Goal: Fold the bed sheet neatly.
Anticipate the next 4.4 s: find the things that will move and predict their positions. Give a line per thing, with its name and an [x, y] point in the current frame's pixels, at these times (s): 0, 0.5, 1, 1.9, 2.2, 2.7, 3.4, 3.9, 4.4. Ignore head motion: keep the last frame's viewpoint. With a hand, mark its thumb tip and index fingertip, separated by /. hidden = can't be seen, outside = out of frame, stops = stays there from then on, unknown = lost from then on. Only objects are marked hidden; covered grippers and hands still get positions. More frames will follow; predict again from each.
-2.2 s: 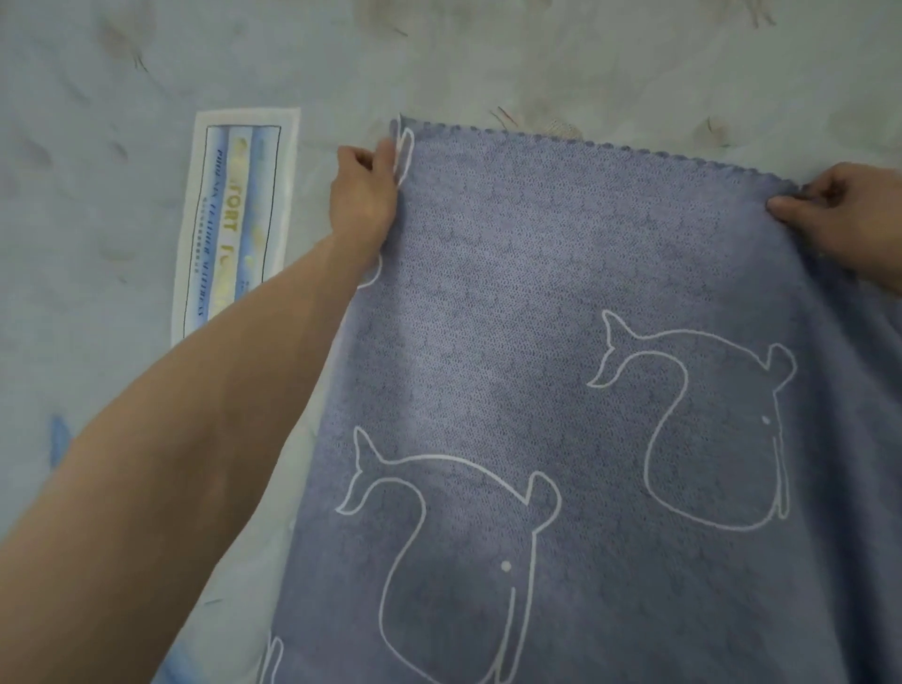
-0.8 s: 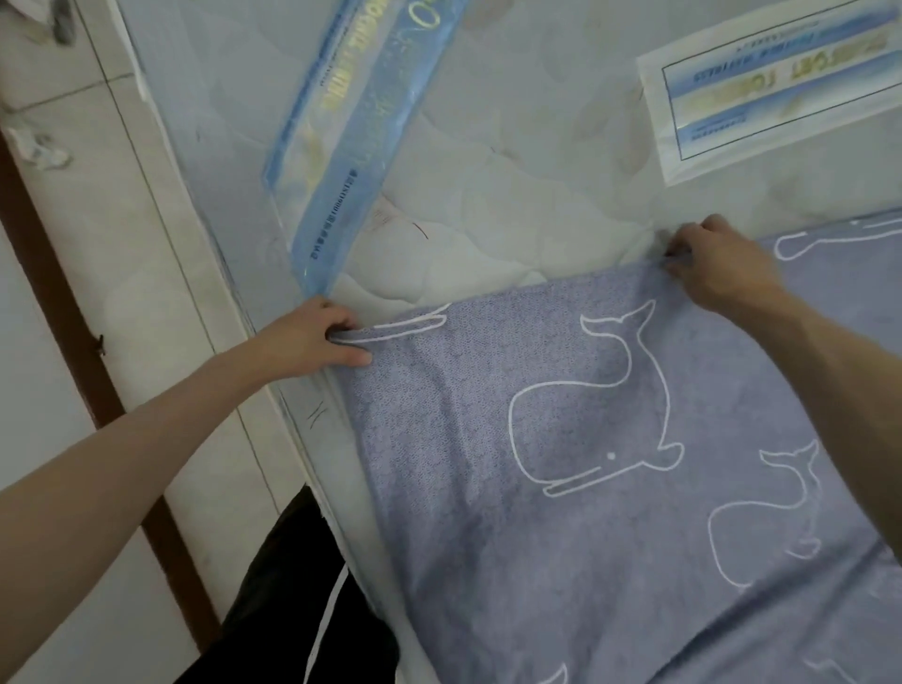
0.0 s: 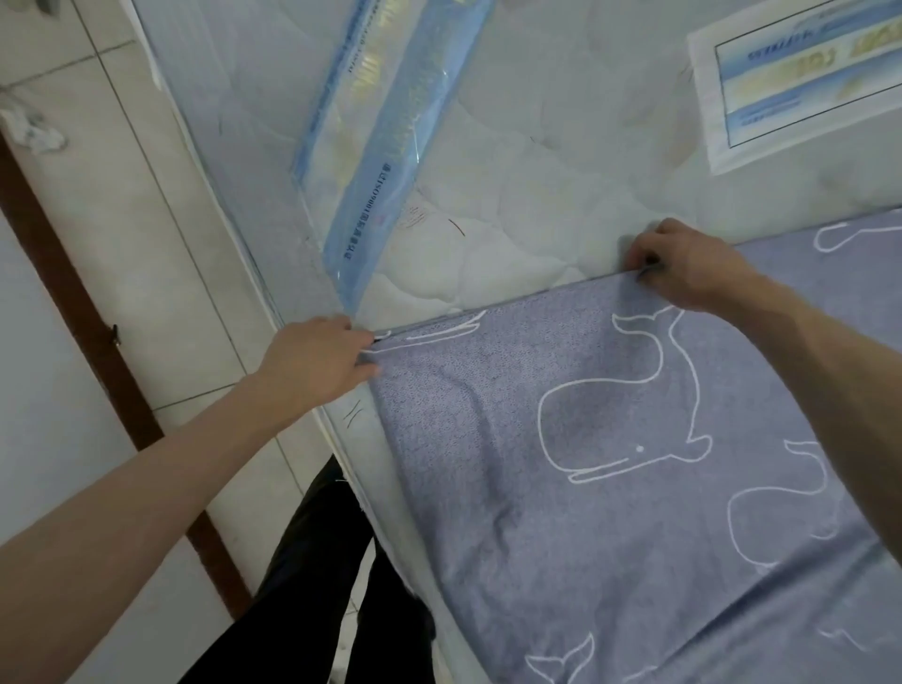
purple whale-print bed sheet: [691, 508] [677, 507] [628, 480] [673, 558] [721, 634] [725, 677] outside outside outside
left hand: [384, 363]/[363, 353] [380, 351]/[369, 347] [355, 256]/[335, 239] outside outside outside outside outside outside
right hand: [648, 280]/[634, 266] [629, 281]/[641, 259] [637, 202]/[635, 192] outside outside outside outside outside outside

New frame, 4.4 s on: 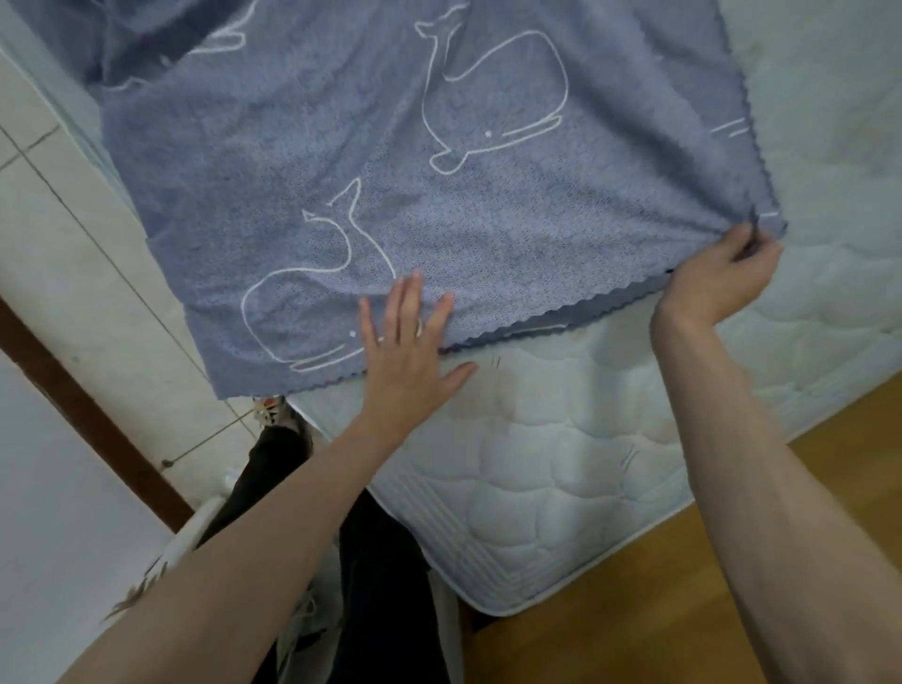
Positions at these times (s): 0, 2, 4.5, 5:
purple whale-print bed sheet: [409, 155] [478, 175] [431, 207] [438, 203]
left hand: [473, 362]/[442, 293] [289, 387]/[259, 352] [304, 465]/[291, 473] [342, 507]/[348, 507]
right hand: [745, 233]/[732, 236] [765, 218]/[770, 229] [753, 255]/[759, 246] unknown

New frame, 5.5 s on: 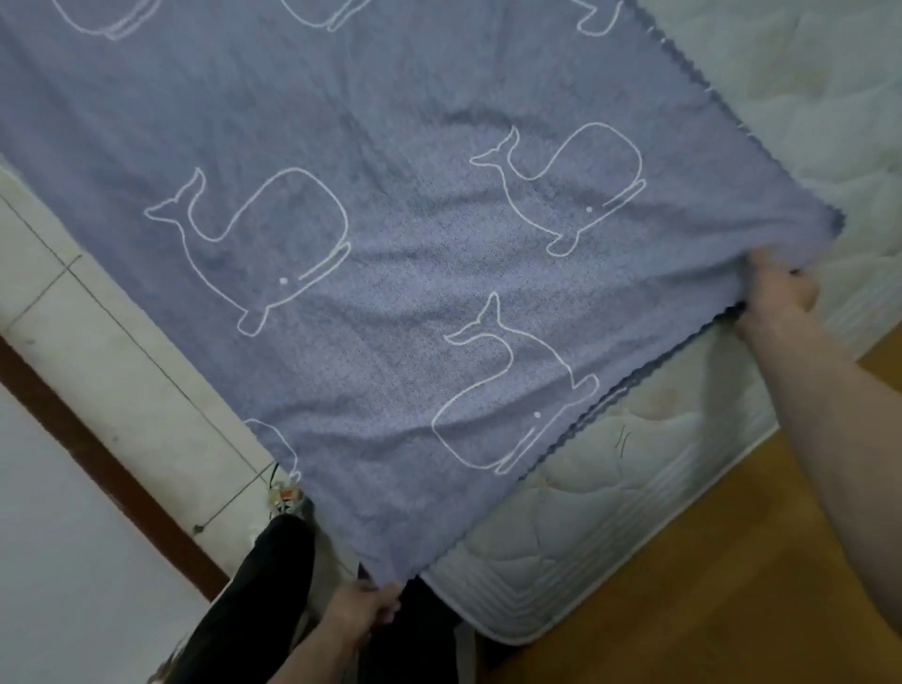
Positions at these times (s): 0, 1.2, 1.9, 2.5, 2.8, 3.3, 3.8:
purple whale-print bed sheet: [381, 197] [406, 198] [404, 189] [475, 198] [476, 188] [402, 113] [369, 62]
left hand: [403, 601]/[398, 605] [492, 547]/[486, 544] [465, 180]/[482, 134] [616, 93]/[636, 53] [654, 69]/[668, 23] [389, 23]/outside outside
right hand: [752, 245]/[761, 247] [621, 391]/[654, 392] [731, 206]/[782, 215] [770, 188]/[817, 187] [790, 188]/[844, 193] [619, 126]/[661, 118] outside

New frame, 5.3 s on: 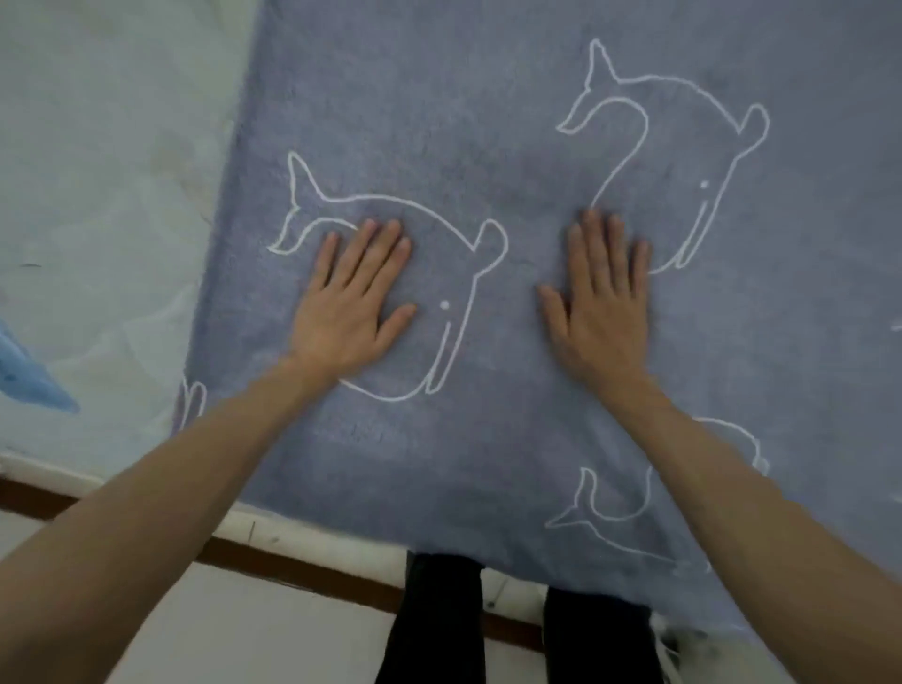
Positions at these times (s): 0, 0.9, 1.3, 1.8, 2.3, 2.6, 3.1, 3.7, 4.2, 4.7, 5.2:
purple whale-print bed sheet: [620, 282] [734, 382] [826, 471] [862, 519] [837, 523] [832, 528] [843, 532] [883, 560] outside outside outside
left hand: [407, 304]/[396, 241] [654, 623]/[692, 598] [792, 681]/outside [785, 645]/[839, 623] [706, 605]/[776, 594] [694, 602]/[769, 590] [729, 619]/[794, 619] [788, 655]/[816, 626] outside/[894, 651] [881, 664]/[891, 664] [892, 656]/[886, 655]
right hand: [551, 284]/[583, 229] outside outside [890, 674]/outside outside/[862, 655] [859, 682]/[881, 670] outside/[861, 674] outside outside outside [897, 675]/[896, 653]

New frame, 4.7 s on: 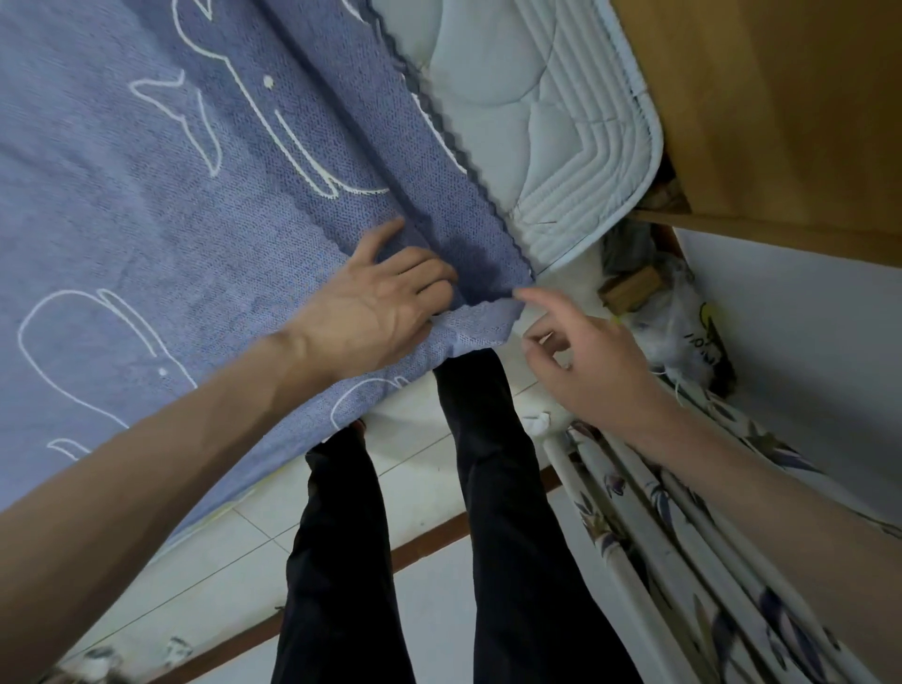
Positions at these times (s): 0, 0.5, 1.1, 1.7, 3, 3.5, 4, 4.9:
purple whale-print bed sheet: [183, 226] [182, 228] [193, 231] [204, 208] [150, 216] [32, 221] outside outside
left hand: [426, 312]/[430, 301] [430, 291]/[438, 292] [516, 237]/[520, 227] [347, 190]/[296, 155] [495, 139]/[473, 64] [428, 383]/[384, 319] [405, 420]/[362, 355] outside
right hand: [527, 340]/[513, 292] [497, 287]/[497, 261] [521, 318]/[537, 311] [515, 328]/[500, 295] [511, 300]/[527, 260] [495, 305]/[469, 282] [401, 320]/[398, 303] outside

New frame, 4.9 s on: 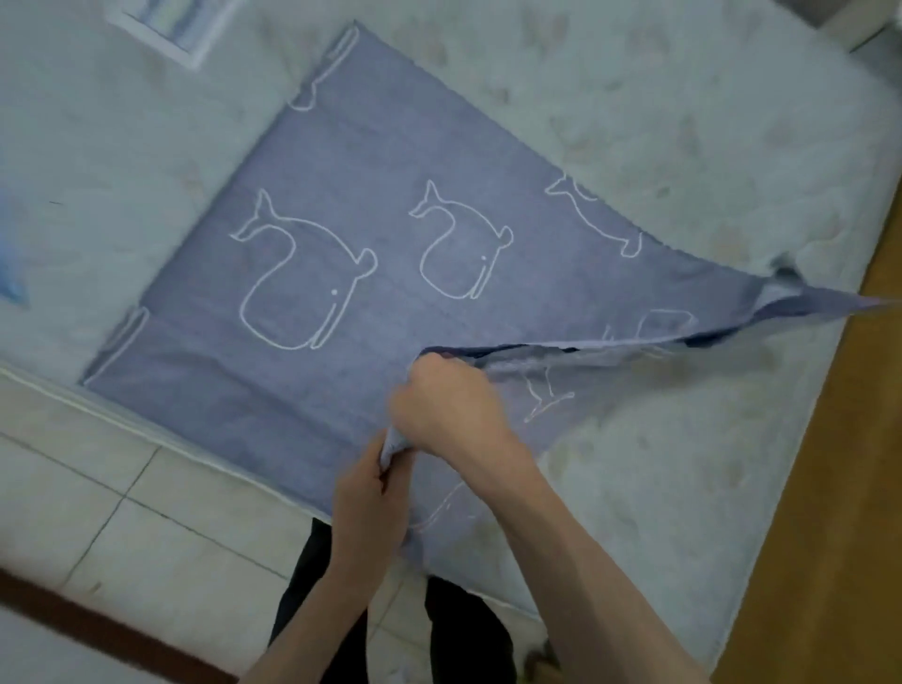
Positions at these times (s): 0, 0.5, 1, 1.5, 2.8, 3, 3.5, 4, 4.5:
purple whale-print bed sheet: [437, 296] [318, 262] [297, 281] [323, 314] [314, 391] [307, 373] [9, 66] hidden hidden
left hand: [398, 452]/[403, 474] [150, 380]/[163, 389] [153, 384]/[158, 395] [120, 360]/[128, 365] [131, 401]/[137, 402] [104, 391]/[109, 391] outside unknown
right hand: [408, 401]/[420, 408] [121, 313]/[145, 312] [252, 346]/[257, 343] [334, 528]/[367, 514] [386, 561]/[409, 519] [394, 572]/[407, 522] outside unknown

